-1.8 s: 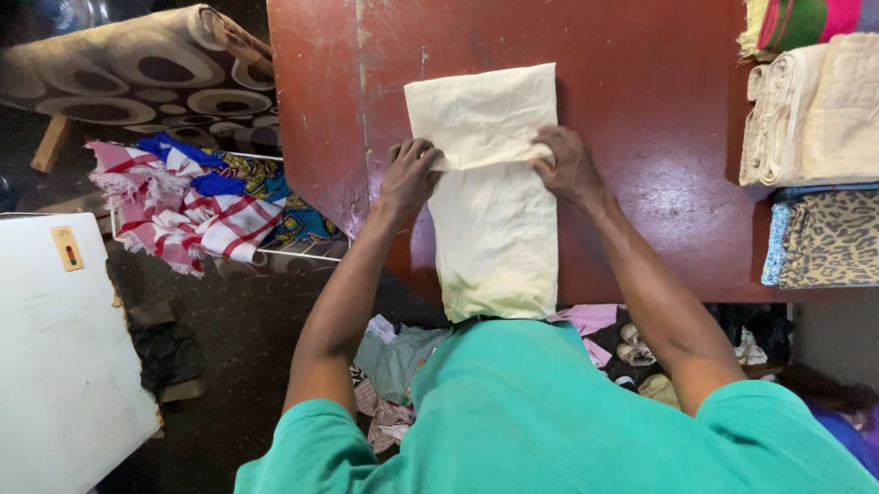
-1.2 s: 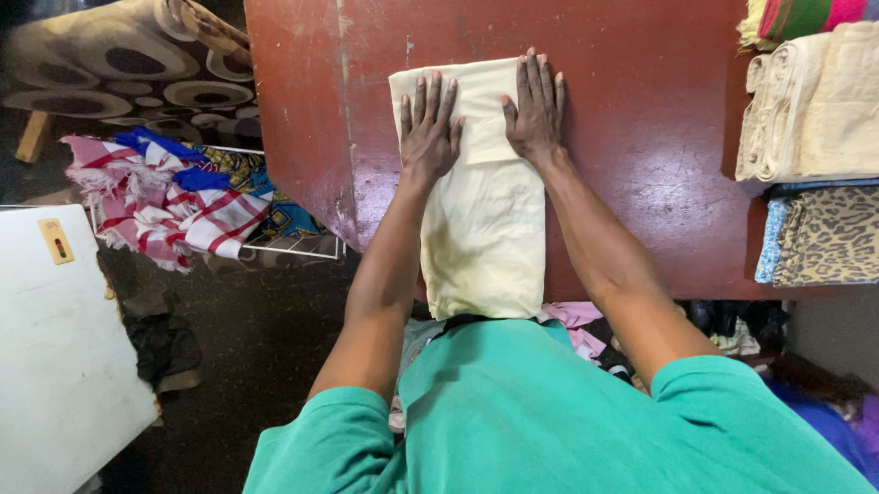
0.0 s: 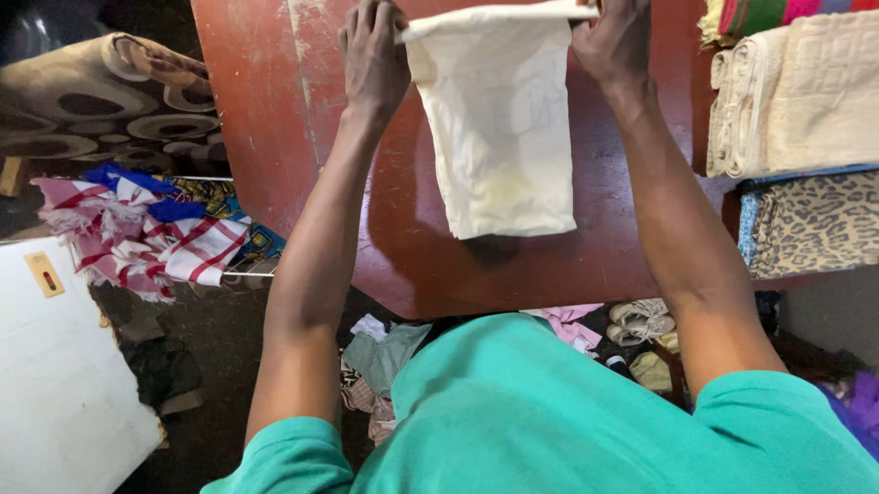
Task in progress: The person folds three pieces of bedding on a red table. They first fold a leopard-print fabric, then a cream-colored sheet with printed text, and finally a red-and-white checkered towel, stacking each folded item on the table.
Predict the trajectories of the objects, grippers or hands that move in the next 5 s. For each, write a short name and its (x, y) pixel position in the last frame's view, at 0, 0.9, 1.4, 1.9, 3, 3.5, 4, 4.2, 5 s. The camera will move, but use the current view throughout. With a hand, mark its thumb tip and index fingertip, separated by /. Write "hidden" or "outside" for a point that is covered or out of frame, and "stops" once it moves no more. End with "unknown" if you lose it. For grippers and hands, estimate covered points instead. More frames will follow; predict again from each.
cream-colored sheet: (497, 121) (496, 152) (498, 149) (494, 145) (505, 162) (501, 178) (492, 154) (491, 160) (474, 161)
left hand: (397, 44)/(398, 22) (477, 134)/(473, 97) (480, 112)/(445, 74) (437, 92)/(422, 60) (440, 199)/(449, 175) (481, 188)/(465, 151) (503, 160)/(496, 121) (495, 163)/(468, 124) (434, 158)/(387, 135)
right hand: (595, 19)/outside (518, 111)/(525, 73) (518, 95)/(547, 57) (527, 87)/(535, 53) (579, 186)/(576, 170) (534, 168)/(540, 140) (510, 148)/(520, 113) (509, 150)/(534, 108) (523, 148)/(548, 129)

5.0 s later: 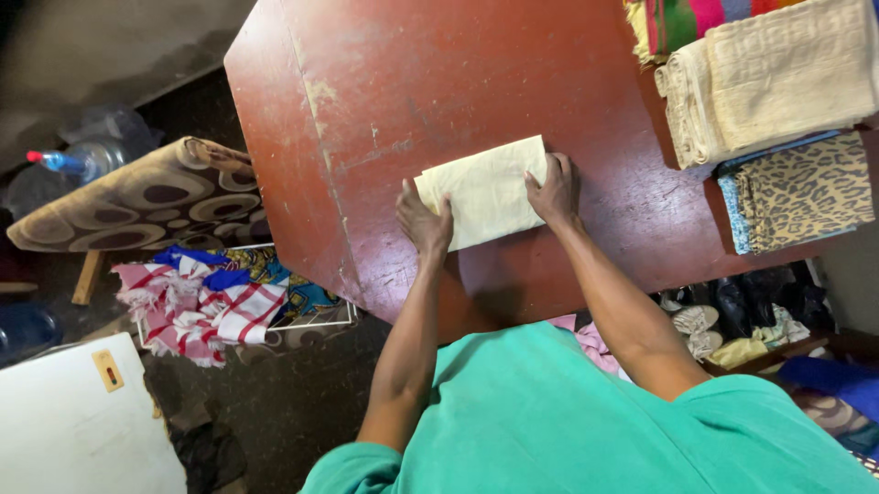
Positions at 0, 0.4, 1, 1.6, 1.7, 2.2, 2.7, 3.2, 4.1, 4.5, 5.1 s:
cream-colored sheet: (483, 192) (486, 201) (591, 283) (693, 315) (712, 309) (776, 230) (773, 207) (782, 200) (796, 170) stops
left hand: (447, 194)/(404, 181) (449, 204)/(422, 199) (580, 291)/(577, 263) (752, 325)/(743, 303) (776, 318)/(765, 297) (845, 243)/(829, 226) (829, 204)/(780, 181) outside (729, 299)/(699, 288) (581, 360)/(566, 353) (499, 368)/(493, 363)
right hand: (526, 175)/(546, 155) (522, 190)/(545, 180) (668, 301)/(672, 291) (824, 359)/(843, 349) (849, 352)/(858, 337) outside outside outside (777, 279)/(775, 242) (641, 346)/(622, 322) (506, 365)/(493, 351)

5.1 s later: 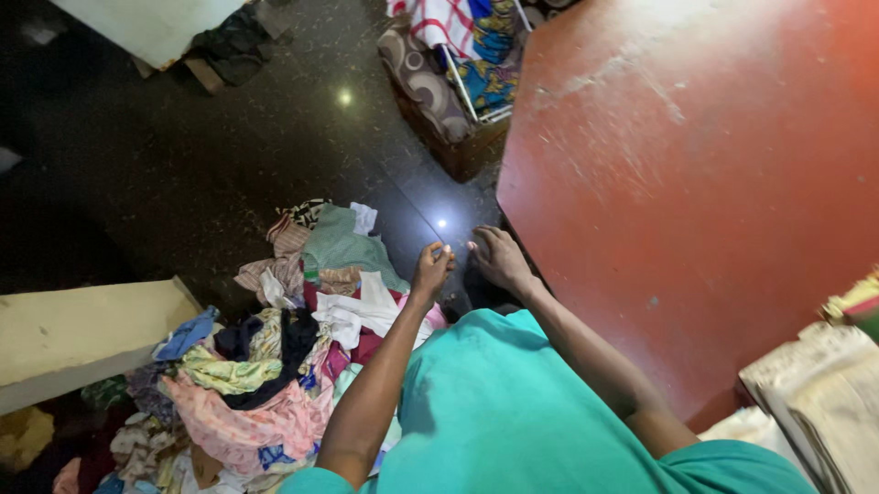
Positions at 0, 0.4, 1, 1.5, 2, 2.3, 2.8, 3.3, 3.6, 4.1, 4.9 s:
red-and-white checkered towel: (437, 21) (437, 21) (437, 21) (427, 14) (418, 28) (415, 47) (409, 16) (387, 51) (406, 81) (420, 148) (468, 196)
left hand: (447, 248)/(444, 244) (410, 200)/(412, 201) (390, 123)/(395, 127) (377, 106)/(379, 105) (370, 38)/(398, 48) (423, 46)/(438, 53) (407, 62)/(413, 62) (333, 44)/(358, 36) (372, 61)/(388, 46) (381, 145)/(394, 124) (467, 197)/(491, 183)
right hand: (470, 246)/(475, 230) (438, 180)/(442, 168) (394, 78)/(408, 62) (412, 67)/(415, 49) (418, 63)/(429, 55) (400, 105)/(406, 101) (422, 44)/(411, 34) (394, 81)/(386, 66) (427, 116)/(421, 103) (444, 110)/(439, 96) (470, 251)/(514, 251)

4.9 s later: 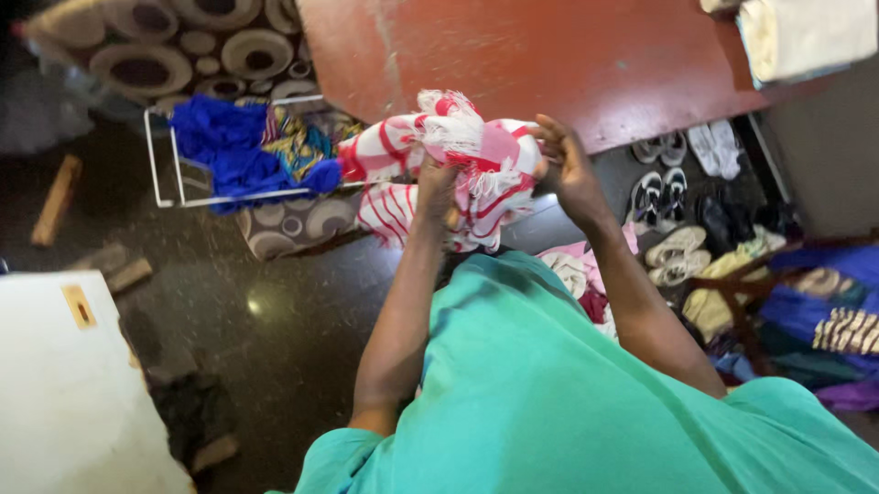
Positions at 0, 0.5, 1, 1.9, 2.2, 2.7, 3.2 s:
red-and-white checkered towel: (453, 167) (490, 166) (537, 163) (577, 171) (597, 187) (567, 191) (611, 148)
left hand: (466, 154)/(458, 126) (492, 172)/(494, 162) (482, 192)/(478, 178) (606, 164)/(589, 145) (558, 148)/(571, 144) (490, 173)/(479, 156) (474, 145)/(472, 139)
right hand: (528, 165)/(543, 121) (535, 176)/(536, 153) (605, 112)/(594, 113) (601, 138)/(582, 127) (598, 131)/(576, 98) (573, 150)/(562, 135) (692, 59)/(702, 54)

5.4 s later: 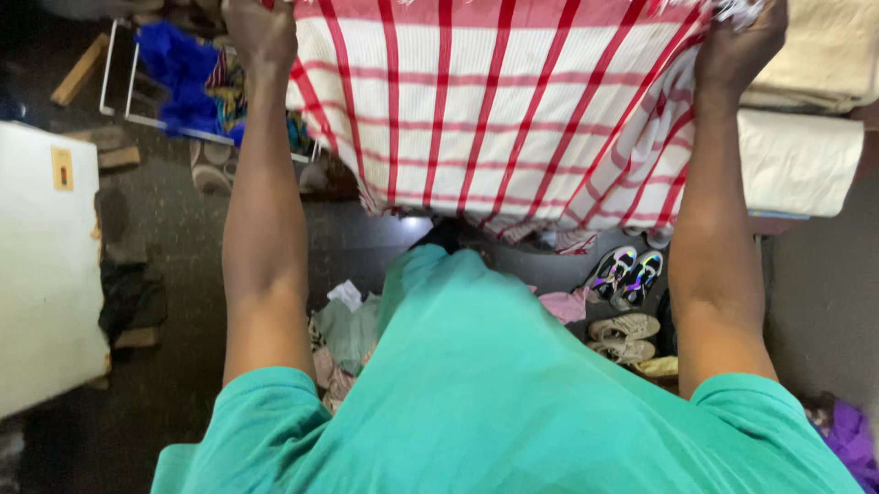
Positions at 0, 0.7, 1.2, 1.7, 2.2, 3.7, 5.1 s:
red-and-white checkered towel: (494, 117) (479, 59) (475, 74) (478, 96) (490, 81) (586, 50) (537, 77)
left hand: outside outside outside outside outside outside outside/(756, 7)
right hand: (727, 6)/(741, 2) outside outside outside outside outside (745, 172)/(731, 177)

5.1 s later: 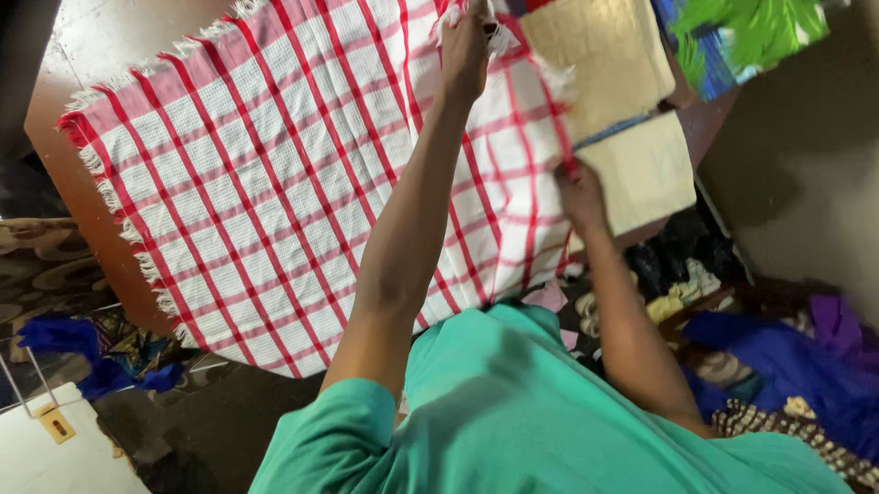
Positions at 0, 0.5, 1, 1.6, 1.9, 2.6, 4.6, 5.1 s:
red-and-white checkered towel: (336, 178) (347, 213) (348, 231) (382, 237) (384, 178) (376, 147) (232, 155) (165, 171)
left hand: (478, 0)/(483, 26) (490, 167)/(490, 161) (555, 251)/(544, 232) (560, 222)/(548, 214) (554, 154)/(561, 142) outside unknown
right hand: (554, 164)/(551, 169) (613, 174)/(622, 188) (625, 186)/(627, 192) (604, 156)/(630, 121) (563, 111)/(578, 68) (586, 50)/(581, 39) (304, 22)/(307, 14) (181, 60)/(198, 62)

